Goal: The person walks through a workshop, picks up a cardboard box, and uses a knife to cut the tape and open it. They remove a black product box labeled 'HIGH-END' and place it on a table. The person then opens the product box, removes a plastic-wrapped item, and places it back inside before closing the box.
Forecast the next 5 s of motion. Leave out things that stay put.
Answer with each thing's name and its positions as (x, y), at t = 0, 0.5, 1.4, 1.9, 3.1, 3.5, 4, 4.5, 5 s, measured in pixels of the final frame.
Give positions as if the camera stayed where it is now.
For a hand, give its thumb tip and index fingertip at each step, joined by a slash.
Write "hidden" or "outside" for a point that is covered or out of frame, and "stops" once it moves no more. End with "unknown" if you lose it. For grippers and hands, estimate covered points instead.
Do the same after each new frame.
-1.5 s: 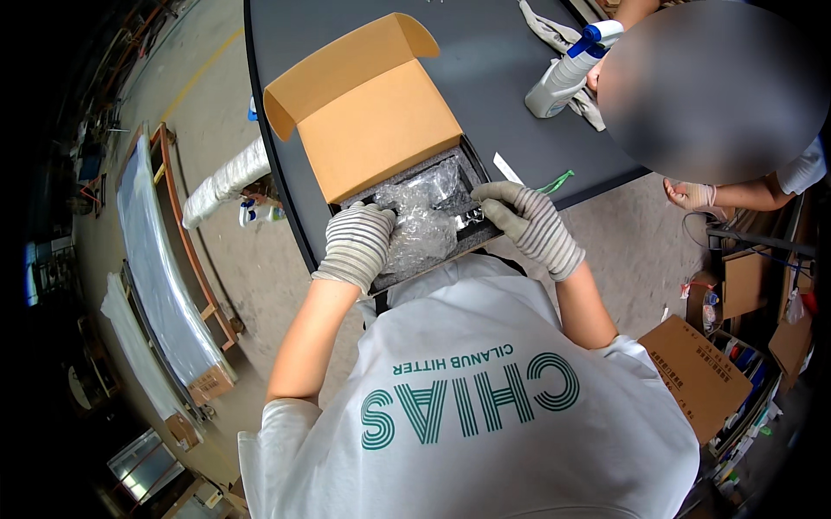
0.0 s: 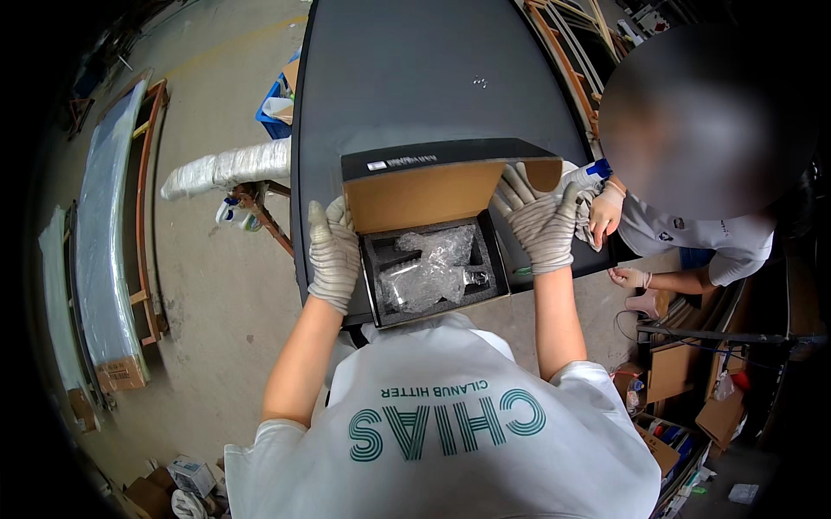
black HIGH-END product box: (431, 247) (449, 288) (435, 287) (419, 290) (402, 280) (394, 263) (401, 262) (355, 270) (362, 282)
left hand: (310, 204)/(353, 193) (379, 258)/(371, 232) (396, 312)/(383, 279) (364, 320)/(362, 312) (359, 329)/(361, 317) (362, 331)/(347, 327) (355, 272)/(353, 264) (303, 275)/(313, 266) (294, 273)/(308, 270)
right hand: (580, 184)/(518, 170) (525, 253)/(530, 238) (509, 260)/(493, 263) (495, 309)/(498, 282) (471, 337)/(484, 295) (481, 318)/(489, 289) (477, 289)/(459, 268) (454, 380)/(451, 297) (455, 392)/(449, 308)

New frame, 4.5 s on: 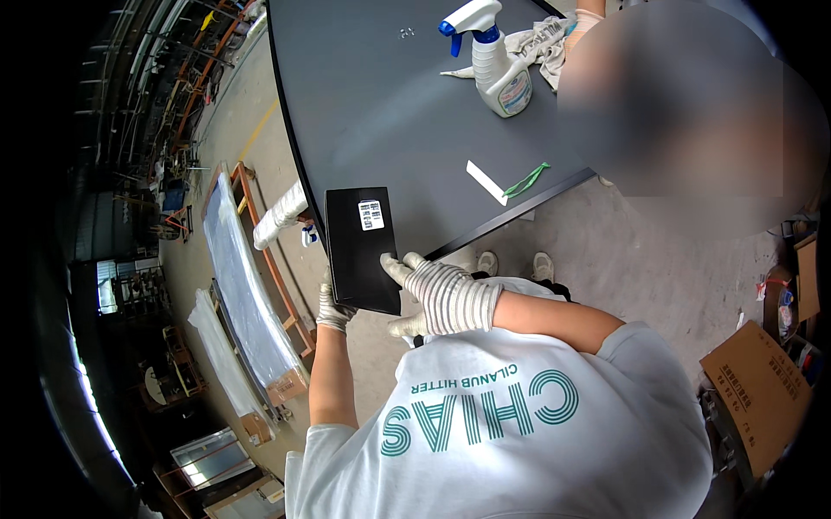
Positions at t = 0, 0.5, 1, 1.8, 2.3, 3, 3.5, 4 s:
black HIGH-END product box: (362, 249) (372, 256) (368, 259) (361, 262) (364, 274) (368, 268) (347, 269) (398, 257)
left hand: (330, 266)/(348, 255) (332, 266)/(347, 259) (334, 260)/(353, 253) (343, 256)/(374, 249) stops
right hand: (398, 328)/(394, 251) (409, 340)/(398, 261) (393, 330)/(372, 269) (361, 309)/(330, 293) (373, 317)/(342, 313) (388, 313)/(348, 307) (393, 313)/(355, 300) (429, 288)/(436, 275)

